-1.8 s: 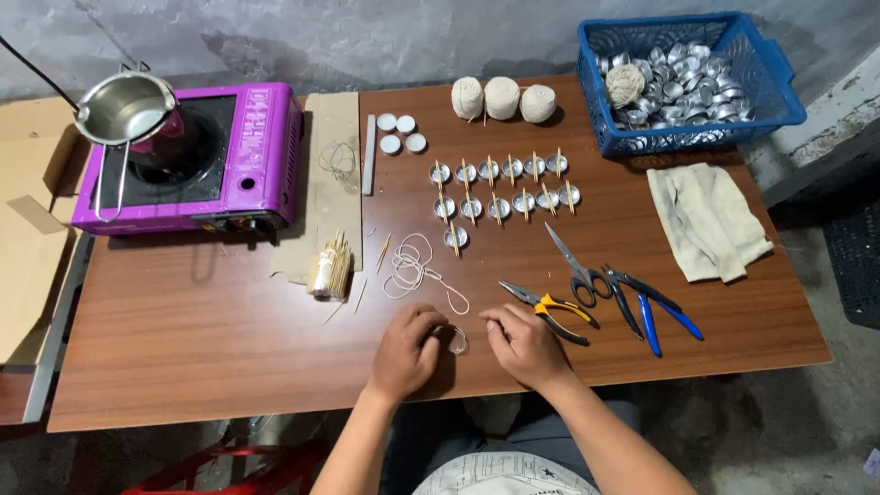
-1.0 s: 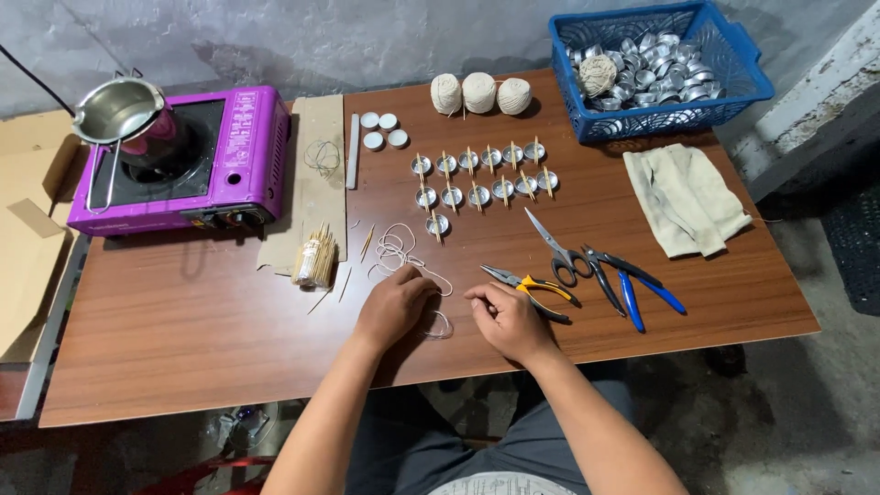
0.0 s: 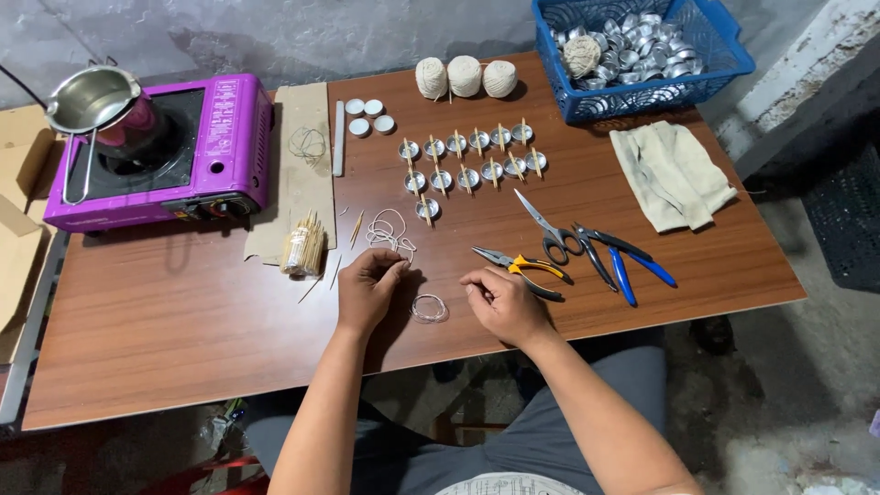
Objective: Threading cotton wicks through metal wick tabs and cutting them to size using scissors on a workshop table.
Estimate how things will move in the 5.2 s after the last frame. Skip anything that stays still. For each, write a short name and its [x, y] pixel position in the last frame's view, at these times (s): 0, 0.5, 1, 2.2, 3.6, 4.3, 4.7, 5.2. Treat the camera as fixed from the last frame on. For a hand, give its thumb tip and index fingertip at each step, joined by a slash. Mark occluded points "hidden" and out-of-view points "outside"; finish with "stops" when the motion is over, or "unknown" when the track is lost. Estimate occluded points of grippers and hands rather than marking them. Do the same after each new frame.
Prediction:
pair of wooden toothpicks: [322, 282] [322, 282] [322, 282] [345, 269] [418, 270] [415, 271] [414, 271] [410, 266]
left hand: [404, 266]/[398, 258] [400, 272]/[409, 256] [405, 283]/[411, 274] [333, 285]/[327, 288] [421, 273]/[421, 264] [422, 277]/[419, 269] [408, 272]/[406, 263] [412, 271]/[411, 260]
right hand: [469, 285]/[461, 284] [470, 288]/[461, 286] [414, 275]/[400, 265] [427, 266]/[423, 264] [421, 263]/[415, 261] [420, 271]/[409, 264] [430, 265]/[423, 259] [434, 257]/[431, 258]

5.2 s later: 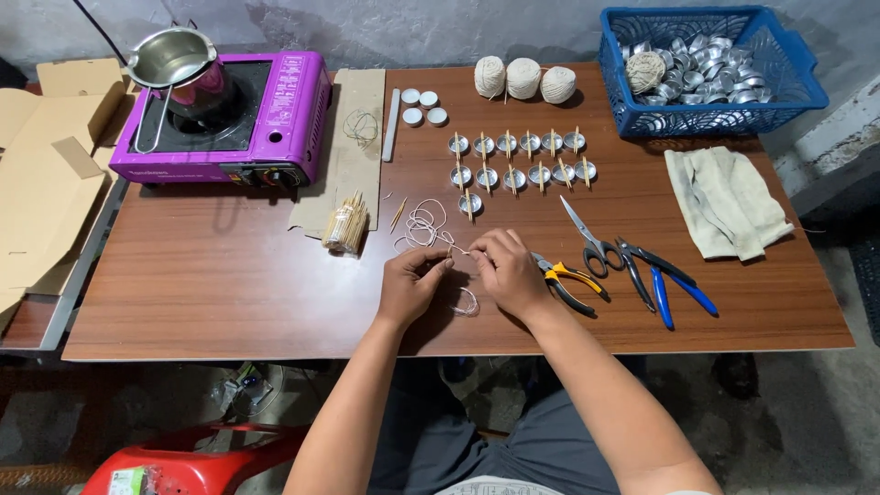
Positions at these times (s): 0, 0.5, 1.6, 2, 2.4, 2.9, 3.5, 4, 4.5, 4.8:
left hand: [451, 263]/[451, 251] [458, 270]/[457, 262] [453, 271]/[455, 261] [454, 273]/[456, 265] [464, 277]/[460, 257] [460, 280]/[457, 271] [456, 271]/[452, 267] [449, 267]/[444, 266] stops
right hand: [474, 252]/[471, 252] [473, 249]/[468, 247] [463, 262]/[463, 241] [461, 262]/[456, 258] [461, 261]/[456, 258] [461, 263]/[455, 260] [460, 263]/[452, 249] [471, 261]/[459, 247] [594, 262]/[592, 235] [603, 260]/[604, 231]

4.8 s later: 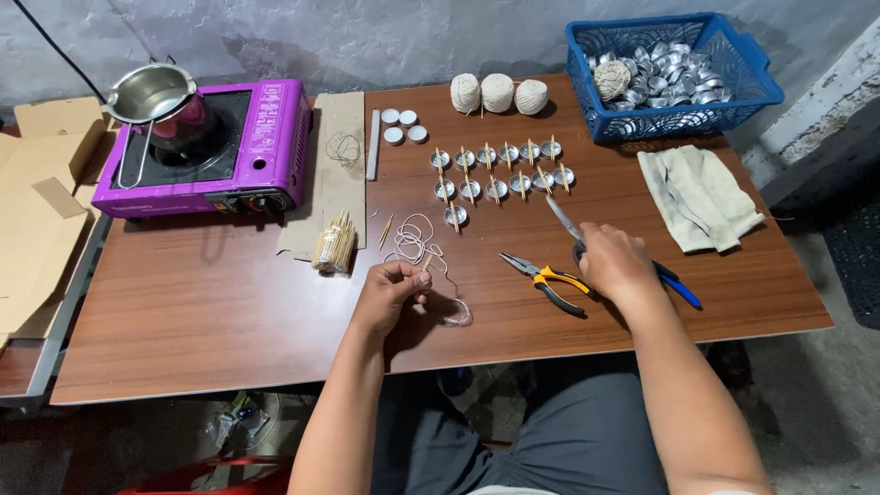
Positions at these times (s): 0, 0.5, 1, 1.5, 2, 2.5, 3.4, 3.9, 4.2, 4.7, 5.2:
black-handled scissors: [576, 237] [485, 305] [465, 303] [492, 284] [577, 242] stops
small coil of thin wire: [455, 312] [455, 312] [455, 312] [455, 312] [455, 312] [454, 310] [450, 298] [448, 302] [449, 303] [456, 294] [444, 302]
right hand: [585, 259]/[584, 232] [505, 319]/[472, 312] [476, 309]/[455, 318] [484, 307]/[479, 297] [581, 263]/[576, 250] [457, 317]/[449, 290] [461, 305]/[457, 301] [470, 292]/[460, 264] [459, 304]/[446, 286] [466, 292]/[461, 275] [462, 300]/[448, 298]

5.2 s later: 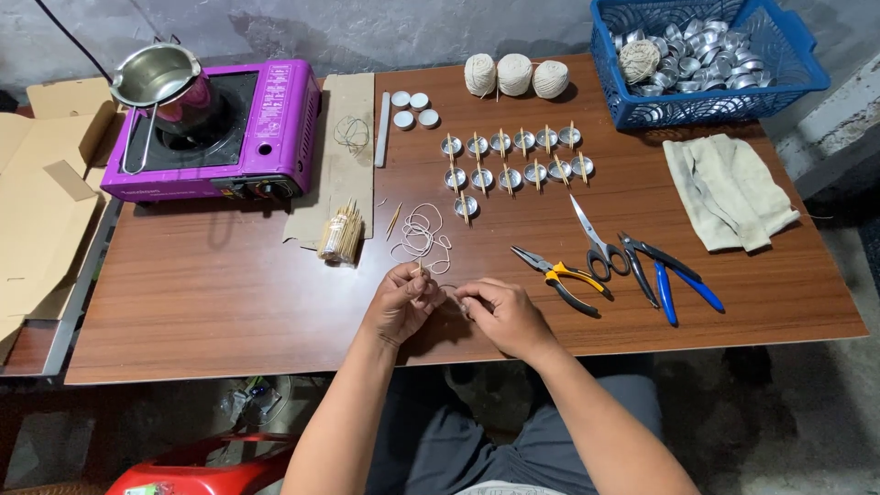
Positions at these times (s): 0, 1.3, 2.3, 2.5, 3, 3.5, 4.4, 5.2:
small coil of thin wire: [452, 298] [463, 290] [479, 298] [480, 298] [478, 286] [476, 299] [475, 317] [472, 324]
pair of wooden toothpicks: [419, 268] [440, 272] [459, 282] [464, 286] [464, 290] [468, 291] [469, 300] [468, 302]
left hand: [429, 279]/[423, 278] [446, 286]/[440, 286] [461, 295]/[456, 289] [464, 299]/[460, 293] [465, 300]/[460, 296] [470, 301]/[466, 296] [469, 307]/[466, 302] [467, 312]/[463, 306]
right hand: [470, 298]/[457, 296] [478, 284]/[472, 283] [488, 277]/[483, 275] [485, 275]/[482, 271] [487, 271]/[484, 268] [477, 282]/[475, 278] [480, 294]/[461, 291] [474, 305]/[464, 298]

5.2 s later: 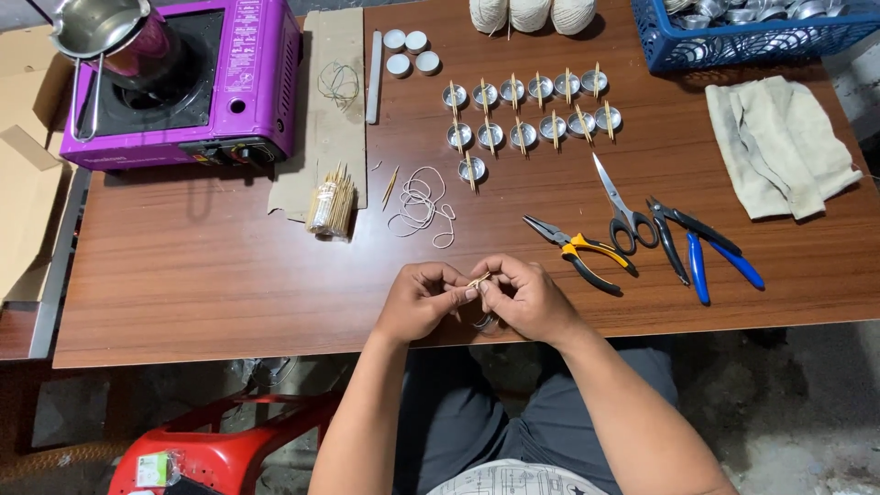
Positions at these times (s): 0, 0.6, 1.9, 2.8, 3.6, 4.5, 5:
black-handled scissors: [624, 213] [624, 213] [624, 213] [624, 213] [624, 213] [629, 220] [664, 217]
left hand: [475, 293]/[471, 286] [474, 292]/[470, 283] [476, 290]/[476, 290] [464, 278]/[470, 268] [456, 272]/[462, 269] stops
right hand: [484, 287]/[472, 279] [480, 283]/[473, 279] [485, 289]/[483, 290] [483, 290]/[477, 280] [483, 284]/[478, 276] [633, 245]/[637, 217] [664, 263]/[657, 220]

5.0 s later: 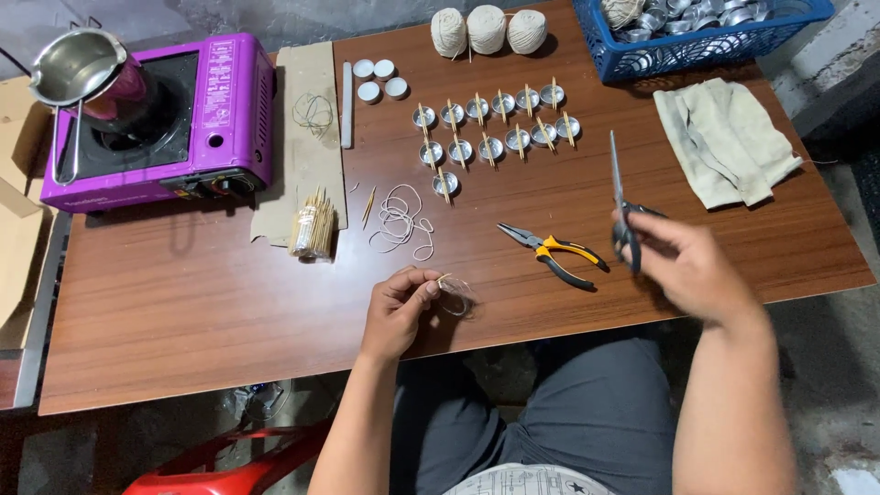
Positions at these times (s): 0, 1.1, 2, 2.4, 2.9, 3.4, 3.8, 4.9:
black-handled scissors: [620, 209] [493, 333] [487, 331] [486, 331] [486, 330] [489, 329] [489, 329] [587, 222]
right hand: [625, 251]/[616, 213] [517, 357]/[487, 358] [500, 358]/[479, 354] [500, 359]/[477, 355] [496, 356]/[477, 352] [501, 350]/[479, 348] [494, 346]/[482, 349] [605, 242]/[611, 228]

